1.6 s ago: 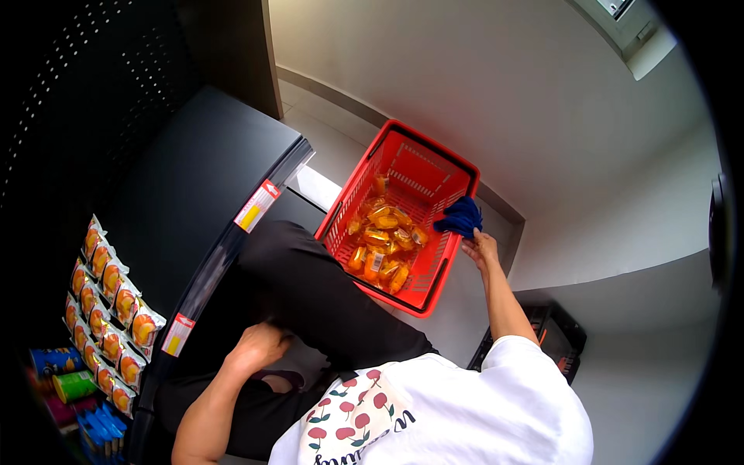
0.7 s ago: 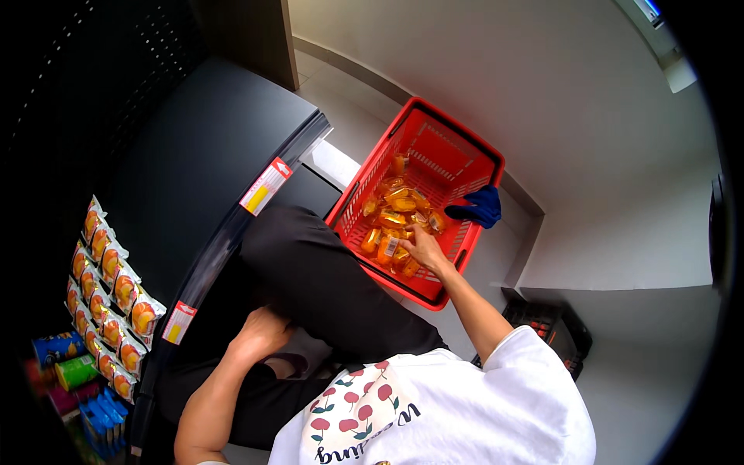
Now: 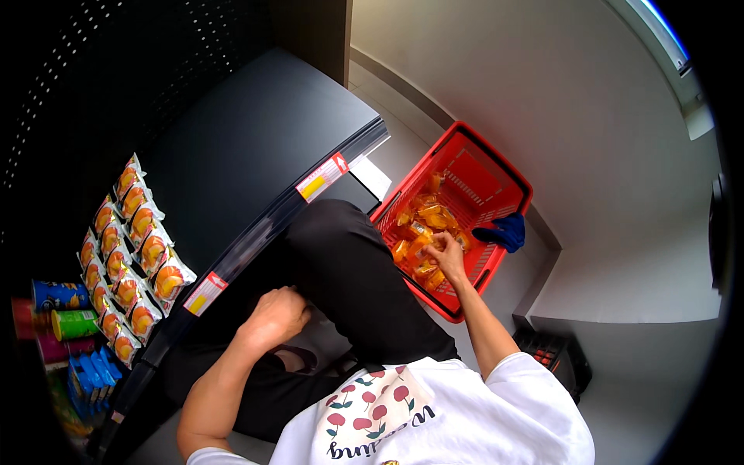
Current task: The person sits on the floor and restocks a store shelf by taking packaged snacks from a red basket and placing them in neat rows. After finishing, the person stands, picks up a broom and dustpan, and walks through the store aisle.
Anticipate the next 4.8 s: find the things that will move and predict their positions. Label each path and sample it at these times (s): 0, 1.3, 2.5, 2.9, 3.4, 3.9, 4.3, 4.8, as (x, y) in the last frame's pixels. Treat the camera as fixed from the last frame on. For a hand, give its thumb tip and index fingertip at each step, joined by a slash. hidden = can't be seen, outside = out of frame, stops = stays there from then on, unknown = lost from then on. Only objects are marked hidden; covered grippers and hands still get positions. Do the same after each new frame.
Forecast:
yellow wrapped snack cake: (421, 248) (242, 261) (180, 145) (176, 139) (169, 138) stops
left hand: (307, 310)/(301, 309) (229, 253)/(240, 230) (174, 155)/(167, 154) (176, 146)/(164, 153) (182, 146)/(163, 150) (183, 140)/(163, 146) (186, 143)/(173, 136) (209, 161)/(219, 155)
right hand: (425, 247)/(431, 237) (272, 225)/(261, 197) (207, 130)/(203, 124) (200, 125)/(198, 121) (191, 124)/(190, 120) (192, 123)/(189, 116) (193, 108)/(184, 104) (386, 129)/(371, 123)

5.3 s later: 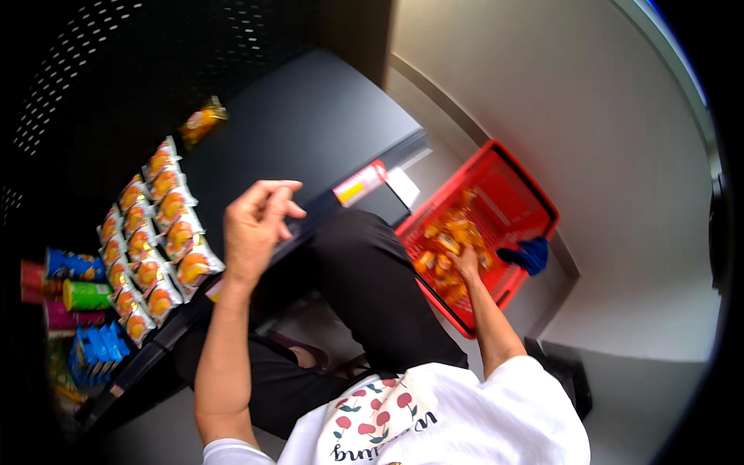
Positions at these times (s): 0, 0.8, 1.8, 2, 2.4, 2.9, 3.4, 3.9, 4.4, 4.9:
yellow wrapped snack cake: hidden (451, 191) (244, 173) (252, 177) (251, 175) (234, 182) (219, 138) (214, 138) stops
left hand: (286, 189)/(297, 187) (299, 194)/(308, 185) (257, 206)/(235, 188) (216, 194)/(204, 178) (253, 193)/(257, 179) (238, 181)/(237, 171) (213, 150)/(204, 150) (216, 143)/(200, 150) (220, 144)/(200, 149) (225, 149)/(208, 133)
right hand: (447, 251)/(461, 238) (465, 206)/(474, 186) (271, 171)/(266, 144) (283, 174)/(272, 156) (278, 185)/(280, 161) (250, 148)/(257, 135) (236, 129)/(250, 124) (233, 130)/(240, 121) (236, 131)/(241, 119) (246, 97)/(245, 91)

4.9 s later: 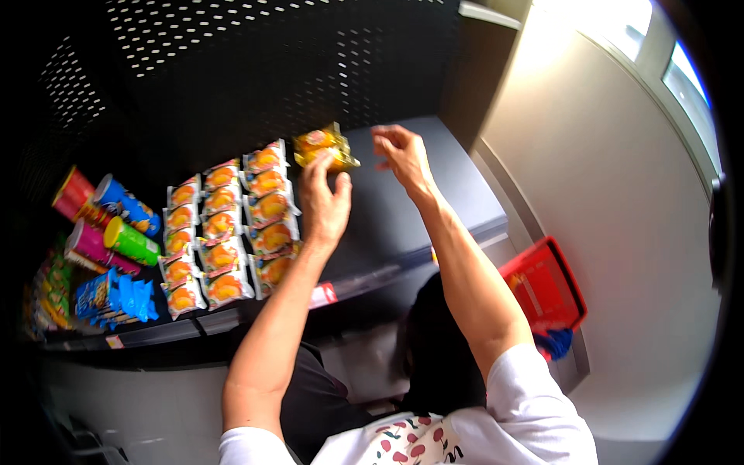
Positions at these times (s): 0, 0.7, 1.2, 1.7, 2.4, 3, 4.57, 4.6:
yellow wrapped snack cake: hidden hidden (476, 307) (512, 305) (424, 261) (395, 262) (330, 180) (330, 180)
left hand: (343, 177)/(332, 155) (394, 230)/(403, 217) (401, 237)/(410, 231) (425, 253)/(433, 246) (407, 255)/(411, 240) (370, 252)/(378, 237) (333, 193)/(311, 187) (332, 193)/(311, 187)
right hand: (375, 139)/(372, 132) (488, 324)/(500, 312) (463, 308)/(478, 301) (512, 323)/(520, 303) (444, 305)/(429, 295) (402, 326)/(419, 262) (351, 175)/(356, 174) (350, 175)/(355, 174)

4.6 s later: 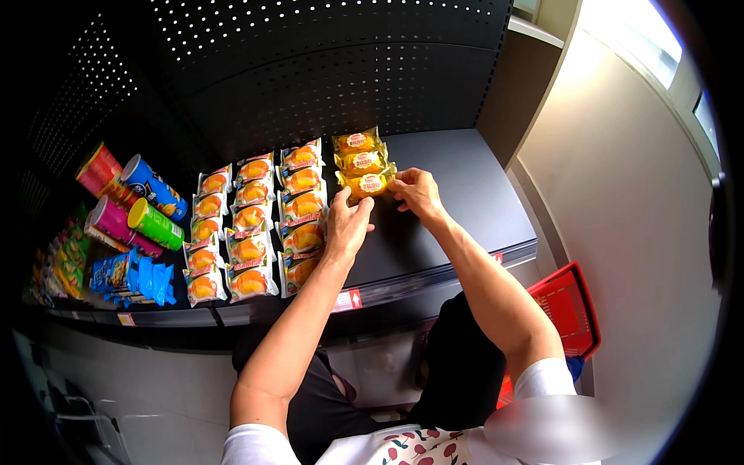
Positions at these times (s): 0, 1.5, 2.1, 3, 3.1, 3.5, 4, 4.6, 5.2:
yellow wrapped snack cake: hidden hidden (511, 340) (537, 294) (522, 285) (444, 249) (378, 213) (370, 209) (373, 207)
left hand: (371, 197)/(348, 188) (436, 262)/(442, 259) (442, 268)/(450, 265) (458, 288)/(461, 274) (461, 292)/(461, 264) (416, 265)/(403, 233) (386, 241)/(356, 214) (381, 233)/(346, 208) (390, 241)/(353, 212)
right hand: (389, 181)/(393, 180) (505, 349)/(525, 332) (503, 342)/(518, 334) (556, 303)/(552, 289) (545, 290)/(540, 275) (468, 248)/(471, 241) (402, 208)/(412, 203) (398, 204)/(409, 195) (406, 205)/(413, 194)

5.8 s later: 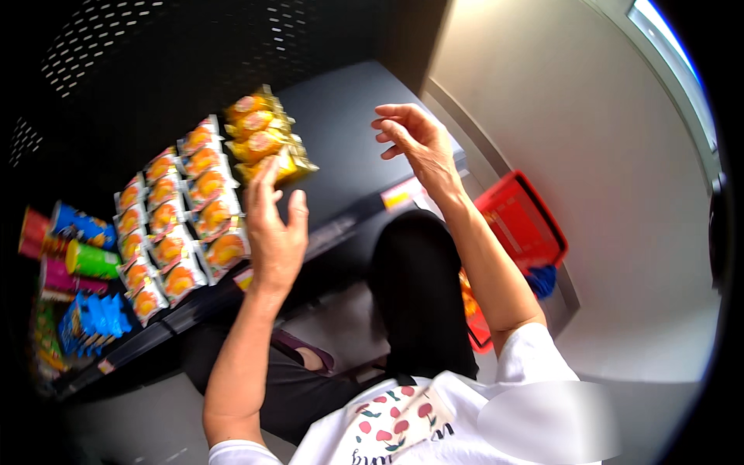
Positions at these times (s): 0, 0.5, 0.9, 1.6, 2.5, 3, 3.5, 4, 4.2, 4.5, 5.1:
yellow wrapped snack cake: hidden hidden (465, 250) (475, 253) (362, 203) (325, 220) (288, 192) stops
left hand: (298, 194)/(281, 159) (327, 206)/(339, 188) (339, 206)/(352, 197) (347, 213)/(358, 205) (367, 238)/(346, 196) (323, 231)/(305, 197) (277, 216)/(252, 187) (276, 218)/(254, 190) (276, 220)/(252, 187) (298, 209)/(291, 187) (337, 219)/(345, 207)
right hand: (385, 121)/(379, 112) (477, 266)/(482, 256) (458, 253)/(468, 237) (485, 262)/(484, 269) (366, 260)/(361, 242) (351, 185)/(351, 184) (315, 169)/(322, 175) (309, 170)/(318, 175) (314, 165)/(323, 169) (422, 159)/(416, 156) (446, 287)/(460, 267)

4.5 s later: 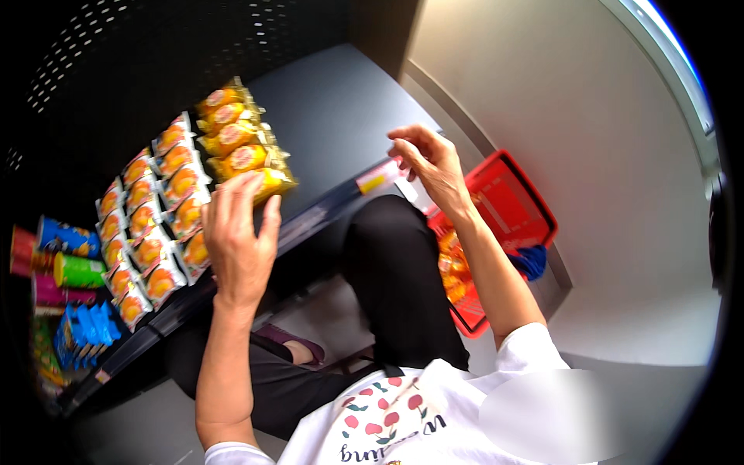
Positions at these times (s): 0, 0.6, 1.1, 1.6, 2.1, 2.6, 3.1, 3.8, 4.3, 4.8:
yellow wrapped snack cake: hidden (441, 267) (444, 264) (464, 230) (328, 296) (292, 249) (269, 212) (266, 206) stops
left hand: (269, 200)/(261, 178) (309, 208)/(316, 195) (317, 207)/(325, 195) (371, 249)/(373, 218) (342, 305)/(331, 278) (263, 274)/(244, 244) (254, 239)/(245, 236) (262, 234)/(244, 227) (262, 238)/(245, 231) (276, 255)/(272, 243)
right hand: (398, 141)/(392, 139) (435, 272)/(448, 251) (436, 270)/(454, 247) (467, 257)/(491, 203) (356, 305)/(354, 240) (330, 216)/(332, 219) (305, 195)/(309, 191) (299, 198)/(302, 190) (302, 205)/(303, 194) (455, 231)/(456, 217)

